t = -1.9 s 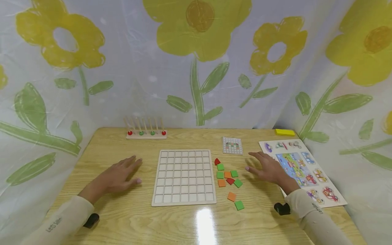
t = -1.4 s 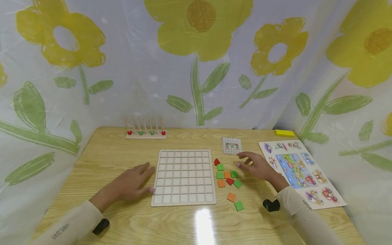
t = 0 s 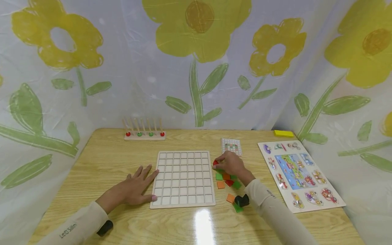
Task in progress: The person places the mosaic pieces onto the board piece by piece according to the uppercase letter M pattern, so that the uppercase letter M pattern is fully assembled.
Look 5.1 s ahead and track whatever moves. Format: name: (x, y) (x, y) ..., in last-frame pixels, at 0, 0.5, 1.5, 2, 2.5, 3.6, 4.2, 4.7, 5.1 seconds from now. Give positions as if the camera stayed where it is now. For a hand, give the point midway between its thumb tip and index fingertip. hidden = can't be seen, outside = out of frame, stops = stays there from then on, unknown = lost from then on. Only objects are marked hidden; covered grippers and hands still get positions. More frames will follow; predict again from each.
red quarter-circle mosaic tile: (216, 163) (215, 161) (213, 159) (205, 161) (200, 161) (187, 163) (181, 164) (179, 163) (176, 164)
right hand: (209, 163) (209, 163) (206, 160) (198, 161) (193, 162) (182, 163) (177, 163) (174, 163) (171, 164)

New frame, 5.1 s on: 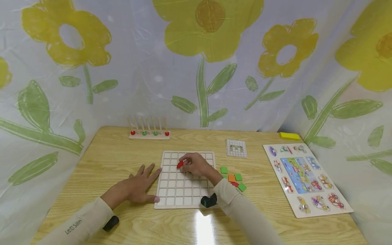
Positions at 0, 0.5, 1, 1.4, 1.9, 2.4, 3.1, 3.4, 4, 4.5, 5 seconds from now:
red quarter-circle mosaic tile: (180, 165) (176, 166) (174, 167) stops
right hand: (175, 165) (172, 166) (170, 168) (170, 169) (171, 169) (175, 163) (193, 162) (200, 163) (212, 163) (217, 167) (217, 168)

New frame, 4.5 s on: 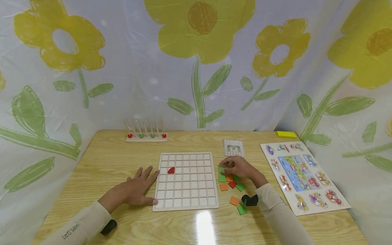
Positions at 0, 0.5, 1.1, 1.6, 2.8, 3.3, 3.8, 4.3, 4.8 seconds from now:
green square mosaic tile: (221, 170) (222, 170) (222, 170) (223, 169) (220, 164) (218, 165) (213, 167) (210, 167) (205, 169)
right hand: (215, 167) (215, 168) (214, 169) (215, 169) (211, 166) (209, 166) (205, 167) (203, 167) (200, 167)

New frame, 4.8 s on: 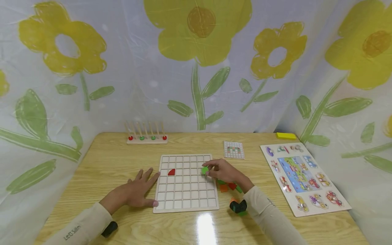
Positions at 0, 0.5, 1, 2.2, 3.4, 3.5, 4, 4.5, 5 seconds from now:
green square mosaic tile: (205, 170) (200, 172) (195, 173) (187, 172) (180, 171) stops
right hand: (200, 169) (195, 171) (191, 172) (182, 171) (176, 170) stops

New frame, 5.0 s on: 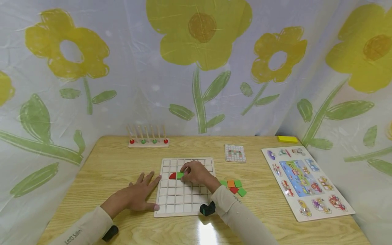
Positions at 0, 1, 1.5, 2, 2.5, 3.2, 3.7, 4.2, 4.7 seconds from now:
right hand: (177, 175) (178, 175) (186, 171) (199, 170) (212, 175) (222, 180) stops

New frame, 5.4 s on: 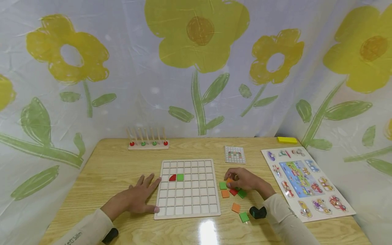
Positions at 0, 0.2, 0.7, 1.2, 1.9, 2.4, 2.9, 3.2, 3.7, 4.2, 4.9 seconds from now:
orange square mosaic tile: (230, 180) (229, 179) (227, 177) (224, 176) (219, 177) (213, 177) (208, 177) (204, 178) (199, 177) (195, 178) (190, 177)
right hand: (221, 181) (220, 180) (218, 178) (215, 177) (211, 177) (206, 177) (201, 177) (198, 176) (193, 177) (189, 177) (185, 177)

